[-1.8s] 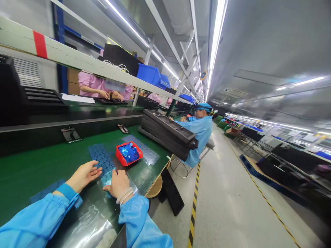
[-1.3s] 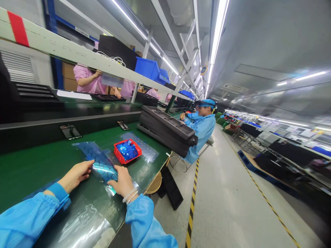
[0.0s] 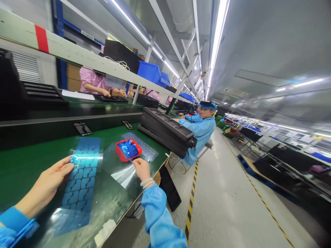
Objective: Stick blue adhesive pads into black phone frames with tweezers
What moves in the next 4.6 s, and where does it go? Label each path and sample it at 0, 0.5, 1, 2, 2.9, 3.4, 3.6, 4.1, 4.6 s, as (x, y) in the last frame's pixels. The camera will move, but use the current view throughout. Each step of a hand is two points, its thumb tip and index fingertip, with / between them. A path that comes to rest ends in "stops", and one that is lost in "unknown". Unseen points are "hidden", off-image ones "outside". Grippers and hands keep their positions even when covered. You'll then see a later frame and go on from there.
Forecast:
clear plastic film: (119, 167) (122, 169) (111, 179) (114, 183) (114, 173) (147, 141) (144, 145) stops
right hand: (132, 160)/(133, 161) (137, 162)/(137, 165) (125, 170)/(123, 167) (126, 141)/(128, 140) (138, 168)/(138, 172) (151, 138)/(152, 138) (149, 137)/(150, 136) (93, 168)/(91, 163) (76, 164)/(78, 157)

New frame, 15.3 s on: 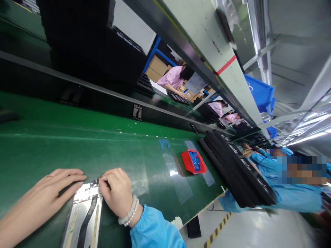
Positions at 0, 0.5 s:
left hand: (80, 187)/(84, 182) (94, 193)/(96, 189)
right hand: (102, 180)/(101, 183) (100, 191)/(98, 195)

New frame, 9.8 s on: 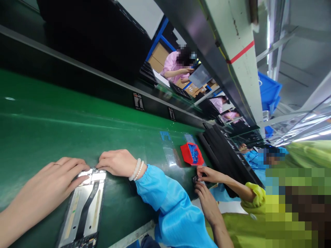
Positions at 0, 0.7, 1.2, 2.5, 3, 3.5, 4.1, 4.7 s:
left hand: (87, 178)/(88, 173) (86, 177)/(87, 173) (86, 177)/(87, 173) (80, 184)/(93, 175) unknown
right hand: (99, 167)/(97, 169) (100, 163)/(98, 169) (102, 163)/(98, 169) (95, 170)/(101, 168) (101, 172)/(102, 170) (98, 174)/(99, 174) (102, 172)/(102, 171) (103, 172)/(106, 175)

